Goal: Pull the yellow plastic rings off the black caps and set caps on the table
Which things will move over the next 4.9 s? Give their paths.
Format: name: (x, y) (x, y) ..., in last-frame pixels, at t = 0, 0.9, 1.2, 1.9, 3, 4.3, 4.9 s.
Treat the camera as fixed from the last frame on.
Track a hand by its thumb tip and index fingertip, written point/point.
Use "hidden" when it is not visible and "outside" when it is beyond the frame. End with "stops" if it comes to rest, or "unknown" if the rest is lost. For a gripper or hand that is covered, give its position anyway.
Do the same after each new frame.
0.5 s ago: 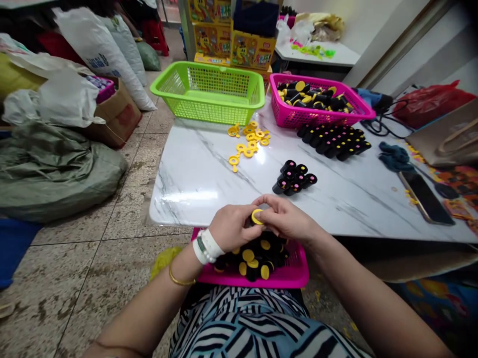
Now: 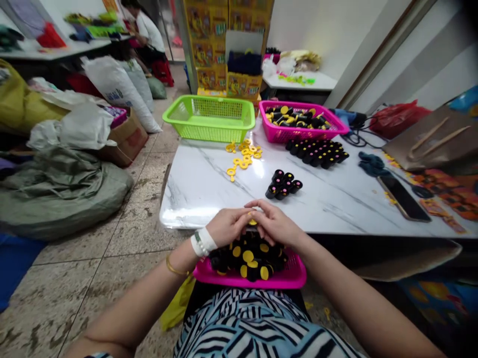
black cap with pink tip: (272, 191) (272, 191) (272, 191) (272, 191) (256, 211) stops
yellow plastic ring with lid: (232, 172) (232, 172) hidden hidden (262, 210) (261, 211) (258, 208)
left hand: (257, 217)/(255, 224) (241, 196)/(239, 196) (243, 187)/(240, 181) (264, 196)/(265, 183) (261, 215)/(259, 209) (256, 199)/(261, 214) (254, 199)/(261, 214)
right hand: (251, 211)/(245, 208) (261, 249)/(253, 243) (265, 261)/(254, 253) (254, 232)/(245, 223) (258, 200)/(256, 203) (254, 206)/(252, 204) (256, 205)/(255, 204)

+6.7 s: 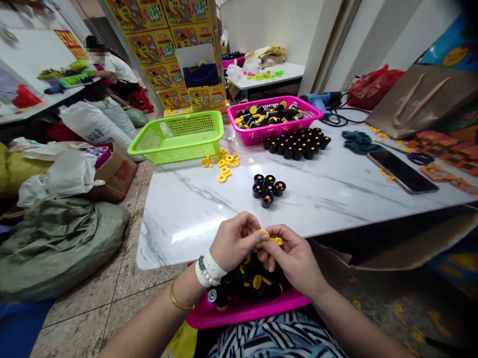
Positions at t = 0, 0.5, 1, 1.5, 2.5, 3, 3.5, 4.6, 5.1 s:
black cap with pink tip: (258, 190) (253, 194) (238, 231) (239, 232) (241, 233) (239, 232) hidden hidden hidden
yellow plastic ring with lid: (265, 237) (284, 220) (236, 232) (234, 232) (236, 231) (234, 229) hidden hidden hidden
black cap with pink tip: (267, 200) (267, 200) (267, 200) (267, 200) (267, 200) (267, 200) (267, 200) (270, 204) (257, 226)
yellow plastic ring with lid: (223, 178) (223, 178) (223, 178) (223, 178) (223, 178) (223, 178) (223, 178) (288, 220) (271, 223)
left hand: (267, 233)/(259, 232) (252, 203)/(250, 194) (244, 235)/(243, 224) (244, 237)/(241, 230) (245, 234)/(244, 223) (249, 238)/(244, 234) (229, 231)/(228, 216) (272, 212)/(267, 203) (262, 232)/(261, 223)
right hand: (264, 238)/(264, 237) (285, 218)/(283, 218) (240, 228)/(238, 218) (236, 222)/(247, 216) (250, 221)/(244, 221) (237, 231)/(243, 225) unknown

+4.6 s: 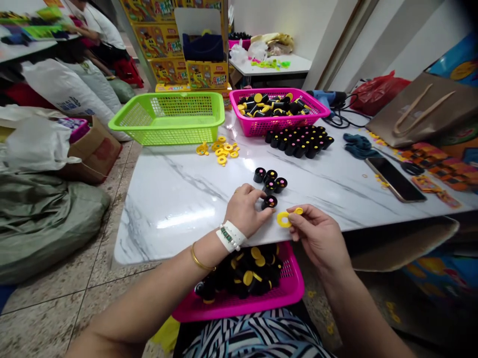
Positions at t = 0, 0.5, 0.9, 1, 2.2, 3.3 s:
black cap with pink tip: (270, 202) (253, 224) (259, 226) (259, 227) (260, 234) (261, 235)
yellow plastic ring with lid: (284, 219) (265, 221) (267, 219) (268, 220) (269, 224) (271, 223)
left hand: (270, 211)/(266, 201) (259, 230)/(258, 221) (264, 217)/(267, 233) (263, 216)/(266, 233) (261, 220)/(266, 240) (269, 236)/(267, 225)
right hand: (288, 215)/(289, 214) (258, 214)/(266, 217) (261, 214)/(268, 217) (262, 213)/(268, 217) (258, 215)/(268, 220) (263, 221)/(268, 222)

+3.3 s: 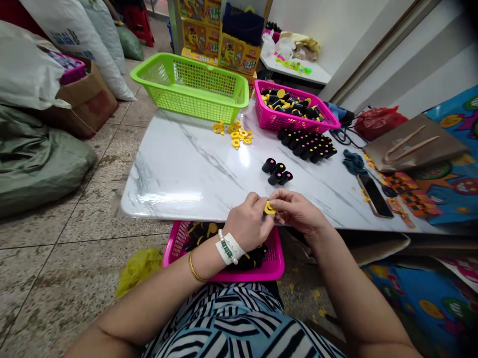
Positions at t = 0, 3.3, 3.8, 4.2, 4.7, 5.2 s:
black cap with pink tip: (269, 165) (269, 165) (269, 165) (270, 163) (240, 195) (238, 209)
yellow plastic ring with lid: hidden hidden hidden hidden (276, 281) (244, 205)
right hand: (272, 200)/(274, 203) outside unknown

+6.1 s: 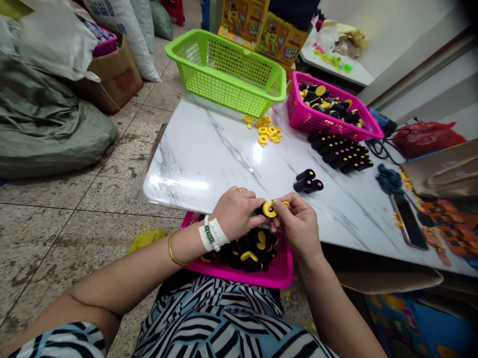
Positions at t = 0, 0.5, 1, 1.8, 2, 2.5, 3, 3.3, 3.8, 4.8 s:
black cap with pink tip: (262, 210) (264, 210) (262, 207) (264, 209) (266, 208) (278, 247) hidden hidden hidden hidden
yellow plastic ring with lid: (270, 209) (271, 208) (267, 205) (271, 206) (270, 207) (279, 242) hidden hidden hidden hidden
black cap with pink tip: (302, 185) (302, 185) (302, 185) (302, 185) (302, 185) (302, 185) (302, 182) (288, 184) (247, 190) (247, 190)
left hand: (269, 216)/(262, 209) (269, 218)/(260, 210) (275, 208)/(267, 211) (275, 216)/(273, 206) (274, 217)/(269, 210) (259, 236)/(263, 222) (309, 190)/(298, 172) (289, 190)/(287, 182) (246, 195)/(243, 189) (253, 199)/(247, 189)
right hand: (275, 198)/(278, 204) (272, 199)/(277, 204) (272, 198)/(275, 203) (282, 203)/(274, 203) (267, 202)/(270, 199) (271, 245)/(279, 239) (351, 185)/(344, 188) (274, 135)/(272, 133) (261, 139)/(259, 139) (264, 167)/(260, 155)

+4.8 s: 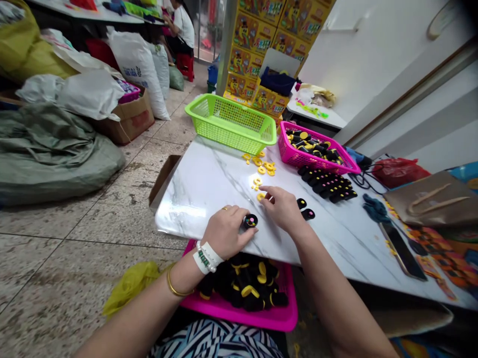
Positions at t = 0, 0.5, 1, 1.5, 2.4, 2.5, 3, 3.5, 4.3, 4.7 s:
black cap with pink tip: (249, 221) (253, 224) (251, 225) (258, 224) (257, 228) (259, 229) (268, 254) hidden hidden hidden
yellow plastic ring with lid: (261, 197) (262, 207) (258, 224) (261, 222) (257, 224) (258, 224) (266, 246) hidden hidden hidden
black cap with yellow tip: (300, 204) (300, 204) (300, 204) (300, 204) (300, 204) (300, 204) (300, 204) (300, 204) (302, 202) (272, 220)
yellow plastic ring with lid: (257, 182) (257, 182) (257, 182) (257, 182) (257, 182) (257, 182) (257, 182) (258, 178) (315, 237) (300, 234)
left hand: (255, 229)/(250, 220) (258, 233)/(252, 222) (256, 233)/(250, 227) (262, 217)/(256, 238) (257, 215)/(261, 234) (260, 222)/(262, 236) (274, 249)/(266, 257) (264, 183)/(259, 175) (301, 213)/(305, 195) (277, 229)/(278, 218)
right hand: (264, 199)/(259, 189) (261, 210)/(262, 205) (258, 229)/(253, 218) (258, 227)/(254, 220) (254, 220)/(252, 219) (256, 216)/(252, 218) (265, 237)/(258, 242) (284, 272)/(275, 267) (321, 236)/(318, 234) (304, 235)/(300, 228)

